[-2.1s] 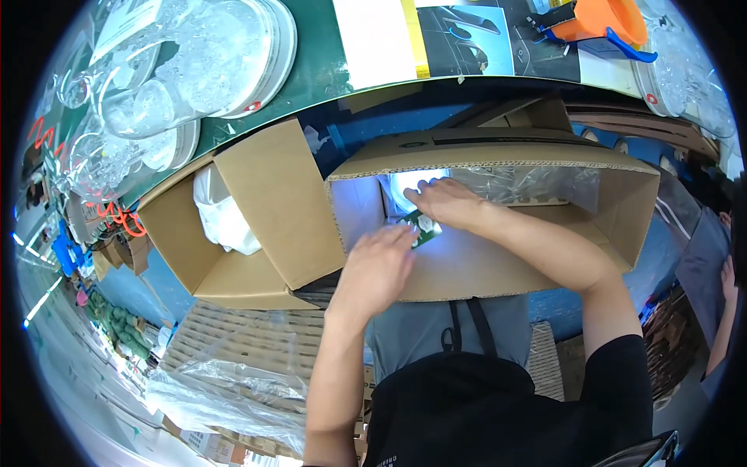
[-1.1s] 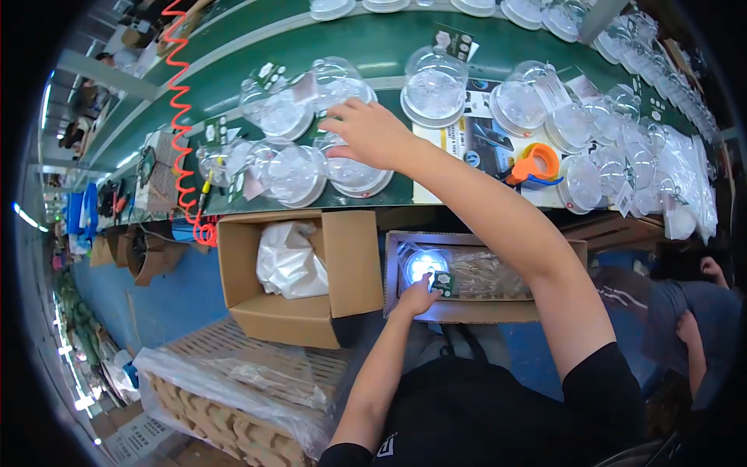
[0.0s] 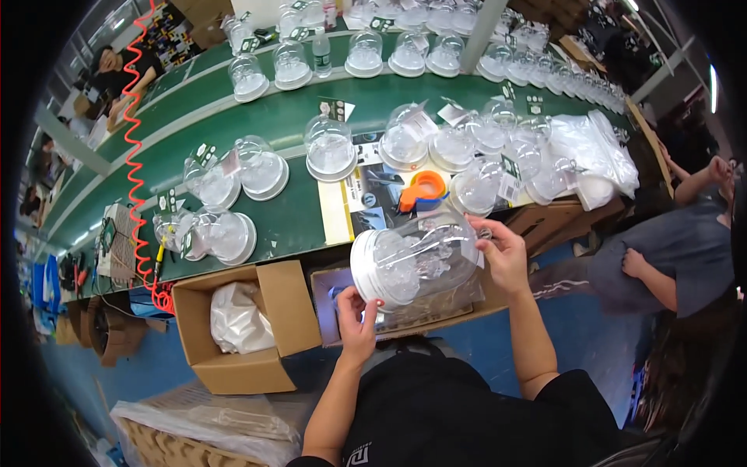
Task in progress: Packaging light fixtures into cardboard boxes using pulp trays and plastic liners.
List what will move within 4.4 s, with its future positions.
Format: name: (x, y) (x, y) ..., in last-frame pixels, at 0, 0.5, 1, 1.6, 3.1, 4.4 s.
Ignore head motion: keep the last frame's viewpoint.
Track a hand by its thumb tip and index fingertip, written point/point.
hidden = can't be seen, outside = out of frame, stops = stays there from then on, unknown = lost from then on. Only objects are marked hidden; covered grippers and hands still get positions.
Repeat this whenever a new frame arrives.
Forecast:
clear dome lamp with white base: (414, 259) (438, 267) (429, 298) (444, 299) (427, 290) (404, 290)
left hand: (375, 300)/(363, 287) (401, 316)/(384, 287) (361, 318)/(354, 297) (441, 308)/(432, 298) (425, 327)/(414, 333) (392, 287)/(393, 278)
right hand: (476, 241)/(472, 224) (510, 260)/(504, 236) (459, 323)/(451, 306) (463, 308)/(462, 281) (447, 294)/(443, 285) (420, 306)/(415, 301)

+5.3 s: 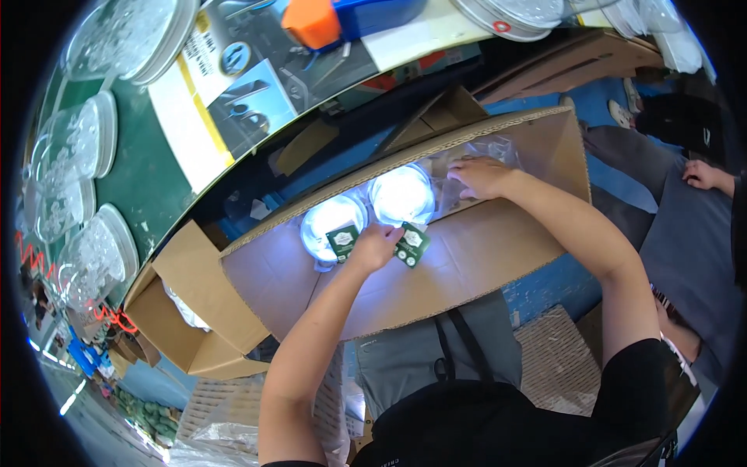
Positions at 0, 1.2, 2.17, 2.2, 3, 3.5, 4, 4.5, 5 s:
clear dome lamp with white base: (99, 257) (99, 257) (93, 296) (95, 300) (169, 117) (153, 131) (195, 152) (272, 255) (512, 419)
left hand: (401, 231)/(396, 240) (81, 312)/(62, 313) (55, 322)/(44, 319) unknown
right hand: (461, 196)/(447, 174) (477, 315)/(459, 284) outside/(220, 452) outside/(143, 438) (75, 136)/(108, 75) (90, 119)/(81, 89) unknown

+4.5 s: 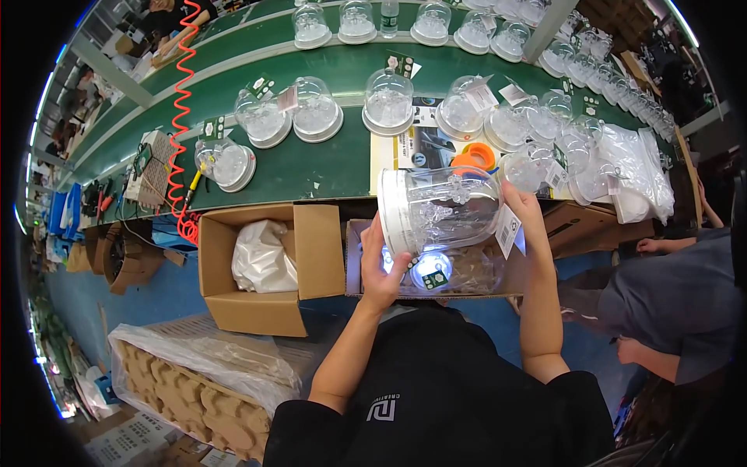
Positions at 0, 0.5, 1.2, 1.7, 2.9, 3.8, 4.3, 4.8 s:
clear dome lamp with white base: (441, 210) (488, 257) (503, 252) (504, 244) (524, 256) (478, 240) (487, 231) (487, 232)
left hand: (408, 254)/(384, 214) (396, 253)/(413, 231) (427, 263)/(420, 232) (422, 261)/(423, 238) (467, 290)/(465, 277) (482, 300)/(483, 299) (467, 297)/(461, 304) (467, 255)/(470, 249)
right hand: (506, 183)/(494, 206) (584, 214)/(560, 207) (585, 259)/(569, 225) (563, 252)/(556, 218) (569, 268)/(570, 261) (513, 242)/(515, 240) (510, 250)/(511, 244) (506, 258)/(507, 247)

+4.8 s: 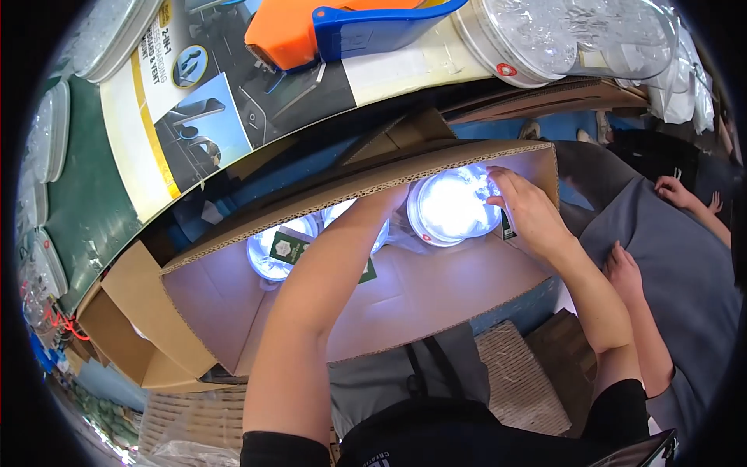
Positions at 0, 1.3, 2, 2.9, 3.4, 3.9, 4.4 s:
clear dome lamp with white base: (455, 203) (454, 235) (632, 395) stops
long open cardboard box: (373, 257) (373, 257) (373, 257) (429, 203) (524, 166) (530, 161) (548, 184)
left hand: (410, 174)/(414, 157) (377, 262)/(378, 215) (226, 340)/(190, 328) (279, 311)/(272, 291) (432, 239)/(417, 226) (432, 239)/(440, 215) (297, 311)/(296, 308)
right hand: (495, 199)/(495, 177) (468, 233)/(459, 223) (483, 240)/(498, 207) (589, 246)/(590, 238) (601, 256)/(604, 250) (475, 305)/(472, 305) (459, 310)/(456, 308)

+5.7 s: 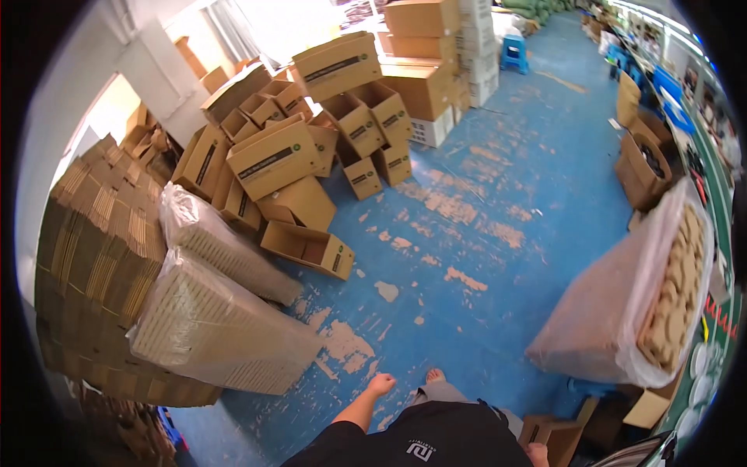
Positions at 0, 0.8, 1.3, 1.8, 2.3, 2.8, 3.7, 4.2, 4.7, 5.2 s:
long cardboard box with black stripe: (337, 65) (337, 65) (326, 58) (330, 62) (377, 67) (459, 84) (465, 387) outside outside (604, 462)
pair of open cardboard boxes: (368, 117) (368, 117) (368, 117) (364, 121) (395, 118) (460, 260) (412, 369) (387, 415) (542, 395) (542, 395)
left hand: (397, 383)/(394, 384) (326, 243)/(325, 248) (313, 68)/(309, 54) (310, 66)/(311, 64) unknown
right hand: (525, 445)/(523, 449) (463, 252)/(464, 256) (415, 203)/(414, 207) (361, 115)/(366, 117) (399, 134)/(405, 135) (424, 267)/(439, 271) (372, 358)/(365, 363) (410, 395)/(394, 396) outside outside

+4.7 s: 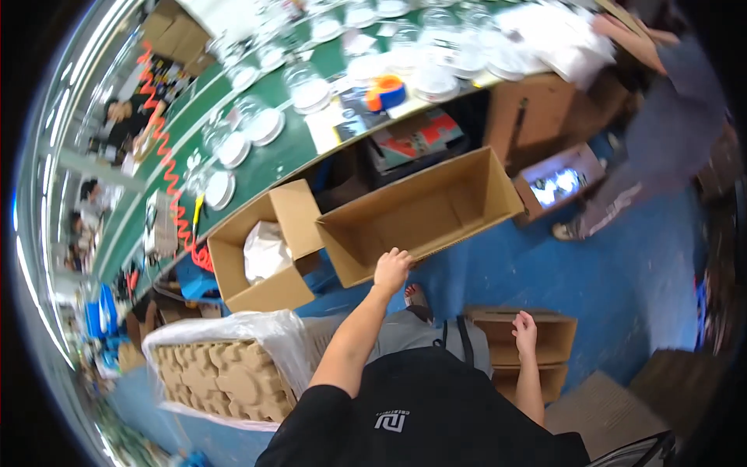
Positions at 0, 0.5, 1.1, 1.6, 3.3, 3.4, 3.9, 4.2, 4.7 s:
long cardboard box with black stripe: (418, 216) (388, 222) stops
brown molded pulp tray: (224, 379) (224, 379) (224, 379) (221, 380) (114, 385) (142, 344) (161, 370) (178, 308) (387, 186)
left hand: (409, 264)/(409, 261) (390, 271)/(378, 252) (331, 384)/(309, 403) (322, 391)/(296, 410) (312, 388)/(288, 398) (310, 387)/(286, 397) (314, 387)/(286, 397) (276, 411)/(250, 435) (306, 273)/(293, 263)
right hand: (518, 316)/(519, 311) (440, 244)/(430, 222) (297, 354)/(250, 328) (304, 349)/(254, 332) (89, 347)/(79, 362) (133, 287)/(112, 297) (171, 310)/(156, 314) (238, 190)/(233, 170) (507, 176)/(506, 167)

